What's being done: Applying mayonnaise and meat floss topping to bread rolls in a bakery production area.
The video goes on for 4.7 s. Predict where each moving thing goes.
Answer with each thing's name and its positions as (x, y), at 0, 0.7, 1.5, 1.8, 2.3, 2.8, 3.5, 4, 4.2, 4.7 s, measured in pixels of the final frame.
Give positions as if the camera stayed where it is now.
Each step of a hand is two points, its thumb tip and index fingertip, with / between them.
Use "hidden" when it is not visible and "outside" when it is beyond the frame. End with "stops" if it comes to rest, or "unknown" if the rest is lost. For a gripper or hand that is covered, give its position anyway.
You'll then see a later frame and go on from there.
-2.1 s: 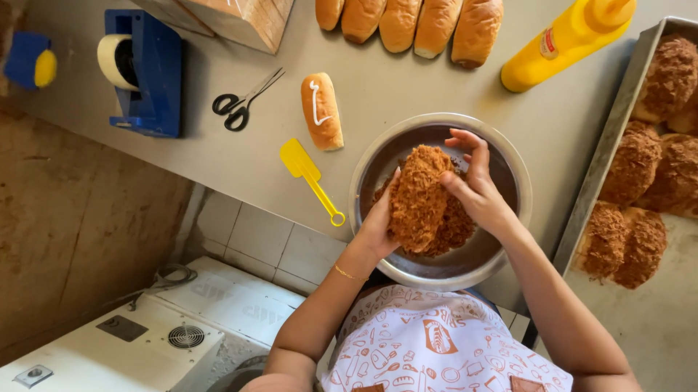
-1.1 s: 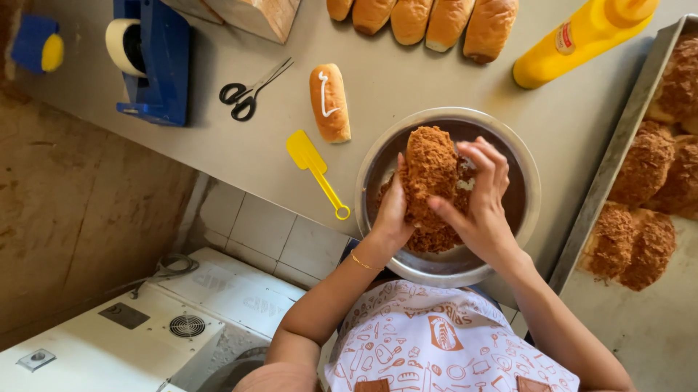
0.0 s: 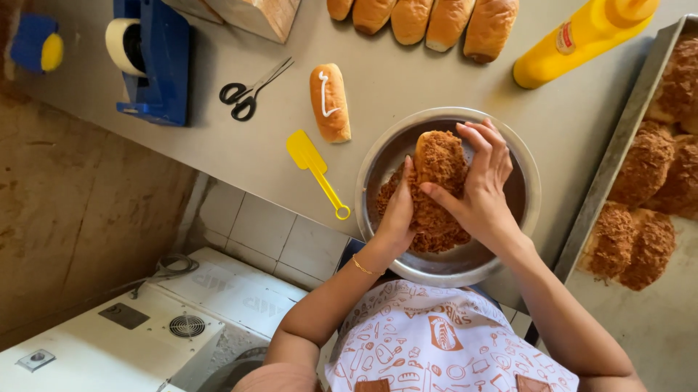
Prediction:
floss-coated bread roll: (441, 176) (433, 178) (431, 171) (438, 172) (451, 171) (448, 169) (435, 184) (427, 188) (416, 187) (422, 201)
left hand: (408, 160)/(424, 164) (402, 150)/(434, 158) (398, 156)/(422, 150) (407, 153)/(403, 147) (440, 184)/(416, 141) (461, 213)/(415, 143) (433, 183)/(412, 155) (374, 173)/(401, 146) (364, 170)/(388, 149) (371, 182)/(393, 154)
right hand: (419, 190)/(461, 124) (415, 230)/(456, 156) (433, 233)/(489, 191) (434, 227)/(502, 185) (448, 225)/(517, 182) (445, 224)/(511, 180) (442, 230)/(499, 190) (430, 239)/(485, 193) (425, 247)/(466, 187) (428, 225)/(447, 161)

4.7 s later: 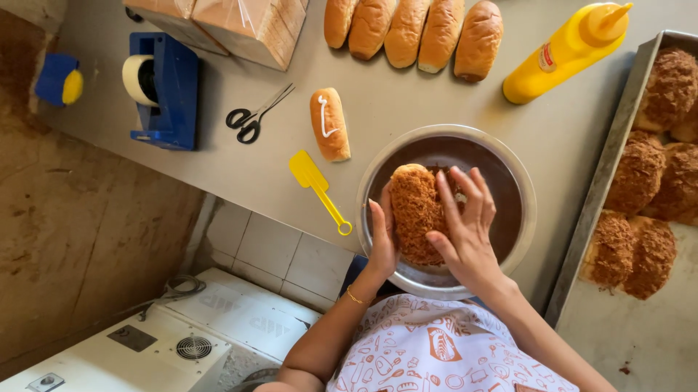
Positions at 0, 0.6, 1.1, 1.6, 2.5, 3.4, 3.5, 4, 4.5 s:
floss-coated bread roll: (418, 213) (422, 216) (425, 210) (440, 195) (434, 205) (433, 194) (435, 190) (455, 180) (479, 208)
left hand: (369, 196)/(389, 168) (375, 201)/(405, 169) (375, 187)/(406, 161) (376, 186)/(413, 167) (413, 191)/(433, 184) (405, 187)/(423, 175) (404, 188)/(419, 168) (402, 170)/(420, 143) (438, 197)/(454, 176)
right hand: (424, 237)/(440, 175) (417, 231)/(427, 168) (443, 232)/(463, 171) (451, 241)/(519, 188) (497, 198)/(506, 156) (453, 248)/(491, 196) (439, 255)/(492, 207) (445, 234)/(535, 196) (480, 260)/(568, 235)

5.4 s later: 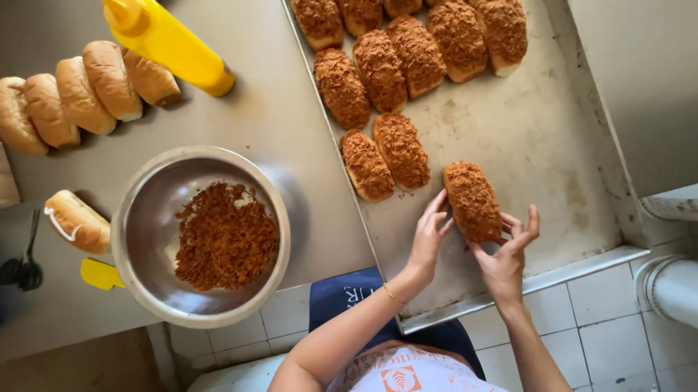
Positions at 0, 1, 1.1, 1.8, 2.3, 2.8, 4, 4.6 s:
floss-coated bread roll: (473, 201) (444, 130) (445, 129) (447, 122) (447, 122) (447, 122) hidden hidden
bread roll with mayonnaise squiggle: (80, 222) (80, 222) (80, 222) (80, 222) (80, 222) (80, 222) (41, 286) (70, 343)
yellow plastic spatula: (122, 281) (122, 281) (122, 281) (122, 281) (122, 281) (122, 281) (122, 281) (155, 262)
left hand: (445, 217)/(446, 189) (432, 226)/(433, 209) (433, 226)/(433, 209) (374, 276)/(377, 247) (261, 267)/(259, 248) (214, 269)/(168, 245) (14, 320)/(50, 269) (46, 358)/(73, 313)
right hand: (470, 245)/(538, 209) (442, 172)/(498, 122) (442, 172)/(497, 122) (425, 216)/(412, 186) (406, 201)/(403, 194) (234, 258)/(230, 251) (104, 301)/(47, 231) (176, 268)/(147, 250)

